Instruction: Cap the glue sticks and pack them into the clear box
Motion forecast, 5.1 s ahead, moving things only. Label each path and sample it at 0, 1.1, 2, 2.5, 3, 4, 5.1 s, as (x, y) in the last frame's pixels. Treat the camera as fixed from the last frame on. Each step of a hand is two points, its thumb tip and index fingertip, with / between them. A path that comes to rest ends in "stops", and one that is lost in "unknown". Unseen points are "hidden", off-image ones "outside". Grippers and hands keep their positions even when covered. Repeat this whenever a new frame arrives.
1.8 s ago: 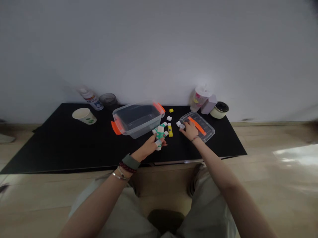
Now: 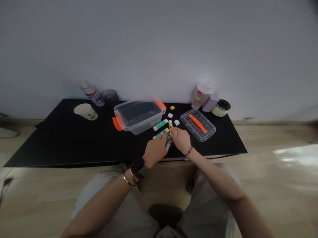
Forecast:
green and white glue stick: (169, 139) (169, 140) (168, 139) (138, 112) (137, 116) (134, 125) (134, 125)
green and white glue stick: (160, 134) (160, 134) (160, 134) (160, 134) (160, 134) (166, 131) (165, 136)
white glue cap: hidden hidden hidden (139, 103) (137, 108) (132, 119) (132, 119)
left hand: (170, 142)/(169, 135) (173, 142)/(174, 137) (170, 142)/(169, 136) (139, 109)/(135, 104) (141, 124)/(141, 118) (165, 134)/(164, 132) (169, 133)/(167, 134)
right hand: (170, 129)/(171, 136) (172, 132)/(173, 137) (170, 130)/(171, 134) (174, 129)/(172, 128) (171, 132)/(170, 130) (181, 121)/(181, 125) (180, 127)/(177, 123)

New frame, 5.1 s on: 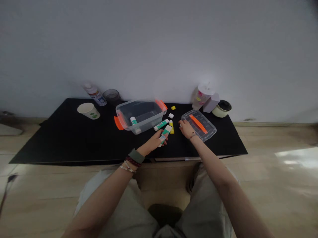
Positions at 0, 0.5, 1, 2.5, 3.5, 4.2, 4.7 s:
green and white glue stick: (165, 135) (167, 135) (165, 140) (170, 144) (171, 145) (142, 109) hidden
white glue cap: (180, 123) (173, 124) (173, 130) hidden hidden (139, 100) hidden
left hand: (170, 133)/(167, 134) (172, 133)/(171, 135) (168, 132)/(173, 141) (176, 144)/(173, 149) (176, 146)/(173, 148) (144, 109)/(138, 97) (143, 122)/(139, 117)
right hand: (181, 127)/(178, 123) (173, 123)/(175, 122) (171, 133)/(171, 127) (172, 133)/(174, 141) (172, 134)/(175, 141) (177, 130)/(175, 131) (174, 133)/(173, 132)

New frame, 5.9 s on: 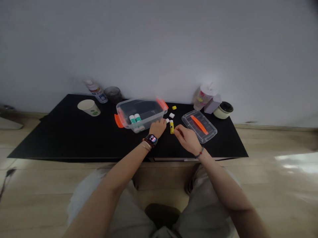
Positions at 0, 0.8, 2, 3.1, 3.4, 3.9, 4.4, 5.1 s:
green and white glue stick: (165, 123) (162, 136) (166, 138) (170, 142) (167, 142) (167, 142) (168, 143) (166, 141)
white glue cap: (172, 115) (172, 115) (178, 132) (174, 138) (172, 138) (171, 138) (173, 137) (174, 135)
left hand: (162, 122)/(163, 121) (164, 135)/(163, 136) (170, 137)/(169, 141) (172, 144)/(171, 144) (171, 143)/(169, 143) (172, 144)/(169, 143) (172, 145)/(169, 144) (170, 143)/(170, 139)
right hand: (174, 131)/(175, 134) (180, 117)/(180, 116) (176, 136)/(175, 127) (173, 130)/(171, 134) (173, 129)/(171, 135) (172, 131)/(173, 138) (172, 132)/(174, 139) (168, 135)/(170, 134)

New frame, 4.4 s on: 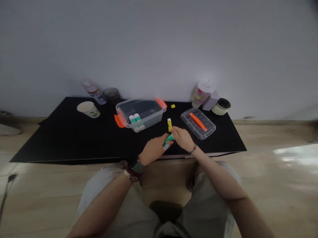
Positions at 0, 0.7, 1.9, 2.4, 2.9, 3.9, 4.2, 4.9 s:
green and white glue stick: (168, 140) (166, 138) (142, 118) stops
yellow glue stick: (169, 126) (169, 126) (169, 126) (169, 126) (170, 124) (159, 130) (159, 130) (164, 129)
white glue cap: (172, 134) (174, 132) hidden hidden (140, 114) stops
yellow glue cap: (173, 106) (173, 106) (173, 106) (173, 106) (173, 106) hidden hidden (169, 120)
left hand: (172, 142)/(169, 141) (170, 140)/(170, 136) (147, 119)/(144, 115) (152, 108)/(151, 104) (158, 136)/(158, 134) (164, 132)/(160, 131) (163, 128)/(161, 133) (166, 129)/(166, 133)
right hand: (172, 129)/(173, 136) (168, 132)/(170, 131) (178, 125)/(176, 120) (177, 123)/(176, 122) (169, 127)/(172, 121) (174, 107)/(171, 104) (174, 108)/(172, 108) (168, 120)/(170, 121)

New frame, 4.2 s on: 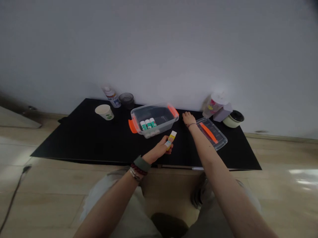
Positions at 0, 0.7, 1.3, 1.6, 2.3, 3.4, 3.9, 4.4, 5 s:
yellow glue stick: (171, 139) (177, 139) (176, 150) (179, 152) (181, 149) (178, 143) (161, 115) (160, 128) (161, 125)
yellow glue cap: hidden (183, 130) (185, 140) (184, 146) (185, 145) (181, 140) (159, 108) (159, 114) (159, 121)
left hand: (176, 137)/(172, 142) (180, 139)/(178, 143) (180, 145)/(184, 153) (184, 149)/(186, 156) (187, 149)/(184, 154) (182, 144)/(180, 146) (162, 114)/(161, 102) (160, 125)/(159, 120) (162, 129)/(160, 124)
right hand: (184, 117)/(183, 116) (182, 130)/(183, 131) (182, 141)/(186, 142) (184, 139)/(189, 149) (185, 138)/(176, 135) (181, 136)/(181, 137) (188, 134)/(186, 127) (190, 132)/(188, 125) (194, 132)/(191, 128)

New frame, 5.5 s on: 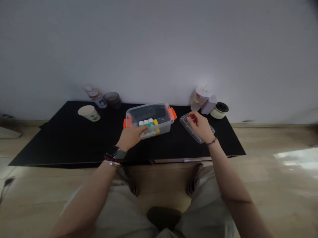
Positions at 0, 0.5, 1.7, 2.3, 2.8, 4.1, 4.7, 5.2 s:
green and white glue stick: (142, 126) (154, 132) (155, 132) (155, 132) (155, 132) (155, 132) (155, 132) (155, 129)
green and white glue stick: (147, 126) (160, 132) (169, 133) (169, 133) (169, 133) (169, 133) (169, 133) (168, 129)
green and white glue stick: (152, 126) (166, 132) (173, 132) (173, 132) (173, 132) (173, 132) (173, 132) (172, 129)
yellow glue stick: (157, 127) (171, 132) (178, 132) (178, 132) (178, 132) (178, 132) (178, 132) (177, 129)
white glue cap: (141, 123) (155, 126) (155, 127) (155, 127) hidden hidden hidden hidden
white glue cap: (146, 122) (160, 126) (168, 126) (168, 126) hidden hidden hidden hidden
white glue cap: (151, 120) (165, 126) (173, 126) (173, 126) hidden hidden hidden hidden
yellow glue cap: (156, 122) (171, 128) (178, 128) (178, 128) hidden hidden hidden hidden
clear box with orange latches: (150, 121) (165, 126) (167, 127) stops
clear lid with orange handle: (197, 127) (201, 126) (203, 125) (198, 114) (170, 116) (166, 123) stops
left hand: (139, 134)/(146, 129) (153, 139)/(161, 138) (146, 125)/(145, 119) (143, 123)/(144, 119) (141, 118)/(145, 118) (150, 118)/(150, 111) (146, 117)/(142, 114) (149, 122)/(146, 116)
right hand: (188, 119)/(187, 118) (187, 125)/(187, 123) (204, 129)/(208, 128) (195, 122)/(196, 115) (179, 122)/(177, 116) (176, 118)/(177, 111) (187, 114)/(188, 112) (184, 119)/(185, 116)

